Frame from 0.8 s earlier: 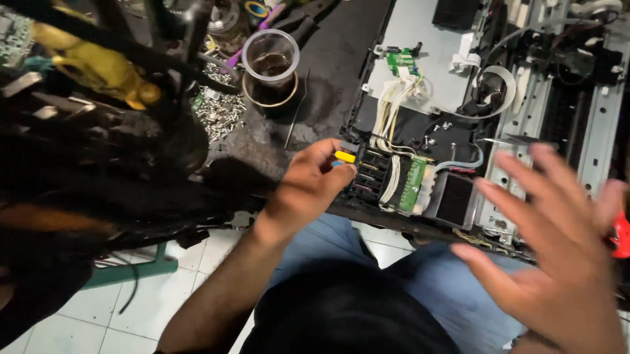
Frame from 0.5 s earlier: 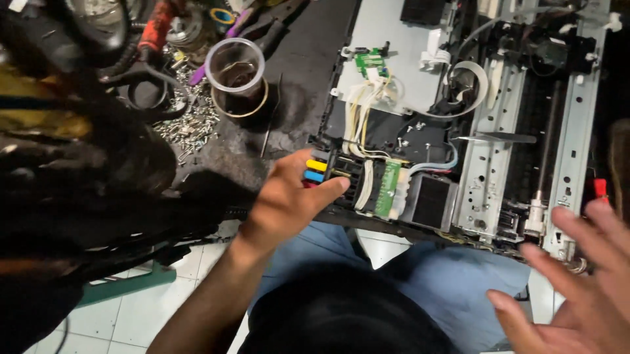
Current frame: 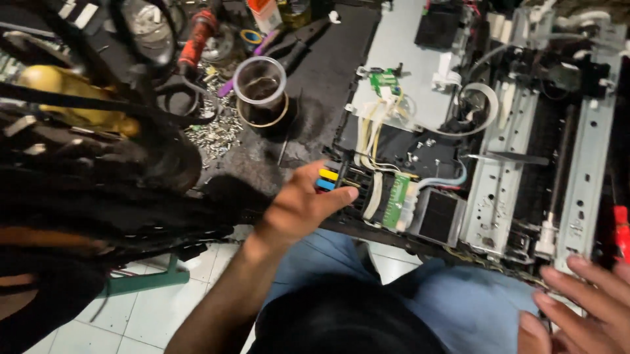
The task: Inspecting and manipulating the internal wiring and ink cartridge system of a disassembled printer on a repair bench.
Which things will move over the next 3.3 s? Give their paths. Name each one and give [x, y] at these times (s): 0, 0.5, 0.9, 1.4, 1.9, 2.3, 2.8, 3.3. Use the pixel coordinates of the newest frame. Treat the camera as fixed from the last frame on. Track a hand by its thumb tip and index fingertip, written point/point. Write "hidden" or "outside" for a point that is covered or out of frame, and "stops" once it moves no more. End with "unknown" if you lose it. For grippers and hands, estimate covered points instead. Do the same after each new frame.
black ink cartridge assembly with colored caps: [352, 189] [363, 210] [362, 204] [359, 201] [360, 199] [359, 200] [358, 198] [324, 204]
left hand: [326, 163]/[350, 192] [364, 212]/[356, 203] [363, 207]/[360, 202] [362, 200]/[359, 195] [374, 211]/[372, 190] [374, 213]/[366, 193] [373, 219]/[366, 200] [294, 281]/[305, 269]

